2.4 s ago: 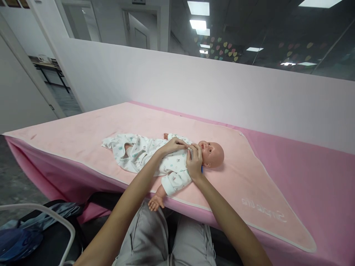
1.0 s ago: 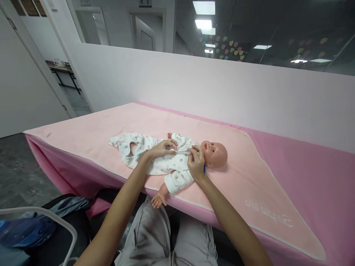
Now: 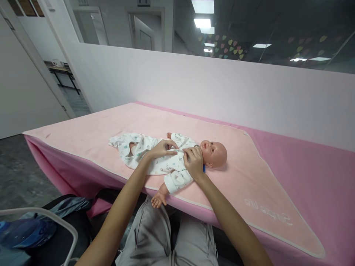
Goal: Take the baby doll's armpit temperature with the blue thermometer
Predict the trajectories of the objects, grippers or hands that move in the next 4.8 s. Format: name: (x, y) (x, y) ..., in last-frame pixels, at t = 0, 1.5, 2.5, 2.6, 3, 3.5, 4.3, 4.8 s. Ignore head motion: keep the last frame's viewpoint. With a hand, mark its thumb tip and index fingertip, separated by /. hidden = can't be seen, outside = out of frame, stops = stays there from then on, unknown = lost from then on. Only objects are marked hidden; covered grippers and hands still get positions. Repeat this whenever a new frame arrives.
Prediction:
blue-capped thermometer: (204, 171) (204, 171) (204, 171) (204, 171) (204, 171) (205, 175) (207, 181) hidden
left hand: (177, 153)/(178, 150) (176, 151)/(175, 151) (164, 155)/(164, 153) (165, 155)/(164, 153) (163, 155)/(164, 153) (162, 152)/(160, 152) (182, 135)/(179, 142) (182, 136)/(181, 143)
right hand: (187, 153)/(182, 151) (187, 152)/(183, 152) (188, 152)/(184, 151) (188, 152)/(184, 151) (189, 152)/(184, 150) (196, 157)/(192, 154) (217, 185)/(212, 188) (194, 145)/(192, 144)

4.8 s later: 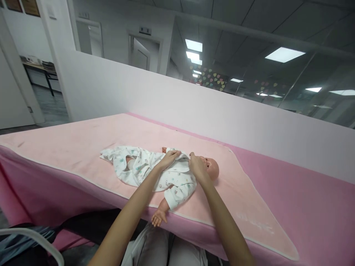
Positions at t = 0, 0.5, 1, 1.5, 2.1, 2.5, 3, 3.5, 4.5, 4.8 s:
left hand: (182, 152)/(180, 158) (171, 145)/(174, 147) (174, 152)/(173, 151) (172, 148)/(173, 151) (175, 149)/(170, 155) stops
right hand: (191, 160)/(189, 159) (185, 158)/(183, 157) (185, 158)/(182, 159) (187, 176)/(179, 171) (214, 158)/(211, 158) (219, 160)/(209, 161) (216, 158)/(208, 159) (216, 159)/(211, 157) (216, 158)/(206, 160) (216, 158)/(207, 160)

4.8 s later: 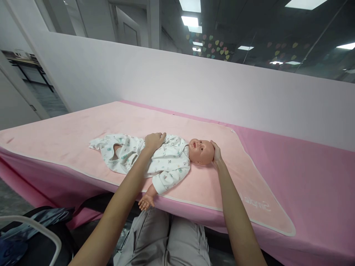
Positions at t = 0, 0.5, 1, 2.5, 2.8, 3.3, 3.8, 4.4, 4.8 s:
blue-capped thermometer: hidden hidden hidden hidden hidden hidden (189, 139) (174, 145) (179, 149)
left hand: (165, 134)/(162, 139) (165, 134)/(162, 139) (165, 134)/(162, 139) (179, 146)/(179, 144) (170, 133)/(167, 141) (170, 134)/(164, 141) (175, 141)/(178, 142) (161, 139)/(167, 141) (165, 147)/(170, 146)
right hand: (211, 140)/(201, 143) (211, 140)/(200, 143) (210, 140)/(201, 142) (211, 140)/(201, 143) (216, 140)/(214, 139) (174, 142)/(174, 148) (199, 136)/(197, 137) (187, 150)/(186, 148) (191, 150)/(189, 151)

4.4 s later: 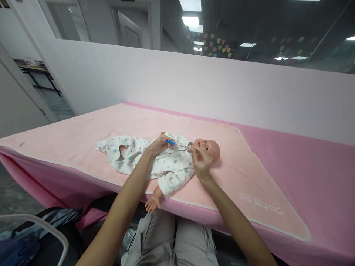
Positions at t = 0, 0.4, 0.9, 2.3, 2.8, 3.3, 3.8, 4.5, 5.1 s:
blue-capped thermometer: (180, 146) (184, 149) (182, 150) (180, 151) (181, 151) (181, 150) (182, 151) (205, 162) (202, 172)
left hand: (166, 140)/(172, 142) (171, 148)/(175, 147) (174, 141)/(173, 147) (171, 146)/(169, 147) (171, 148)/(170, 148) (172, 148)/(169, 148) (171, 148)/(169, 148) (178, 144)/(178, 147) (179, 145)/(181, 145)
right hand: (193, 150)/(192, 148) (196, 150)/(195, 151) (195, 152)/(192, 157) (194, 152)/(189, 155) (200, 148)/(194, 152) (200, 147)/(195, 152) (199, 147)/(194, 152) (224, 161)/(220, 169) (203, 179)/(204, 186)

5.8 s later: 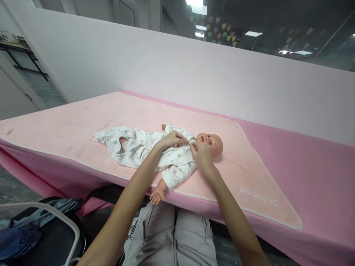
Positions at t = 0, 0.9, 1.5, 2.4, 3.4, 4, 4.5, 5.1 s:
right hand: (191, 145)/(190, 152) (191, 145)/(187, 141) (189, 144)/(185, 141) (191, 143)/(188, 141) stops

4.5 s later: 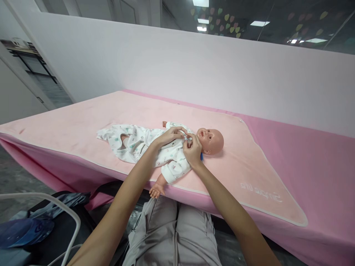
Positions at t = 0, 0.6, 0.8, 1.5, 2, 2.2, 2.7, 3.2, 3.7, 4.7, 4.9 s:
left hand: (184, 139)/(187, 135) (185, 138)/(188, 134) (185, 135)/(187, 132) (173, 126)/(174, 125) (171, 146)/(174, 142) (172, 146)/(175, 142) (171, 144)/(173, 143) (172, 141)/(174, 138) (167, 139)/(169, 134) (158, 149)/(162, 143) (158, 149)/(162, 144)
right hand: (188, 141)/(185, 135) (190, 138)/(186, 134) (188, 139)/(184, 135) (178, 142)/(173, 141) (178, 143)/(174, 141) (178, 143)/(174, 141) (178, 142)/(174, 141) (176, 143)/(173, 140) (178, 142)/(174, 139) (163, 146)/(164, 148) (163, 146)/(164, 148)

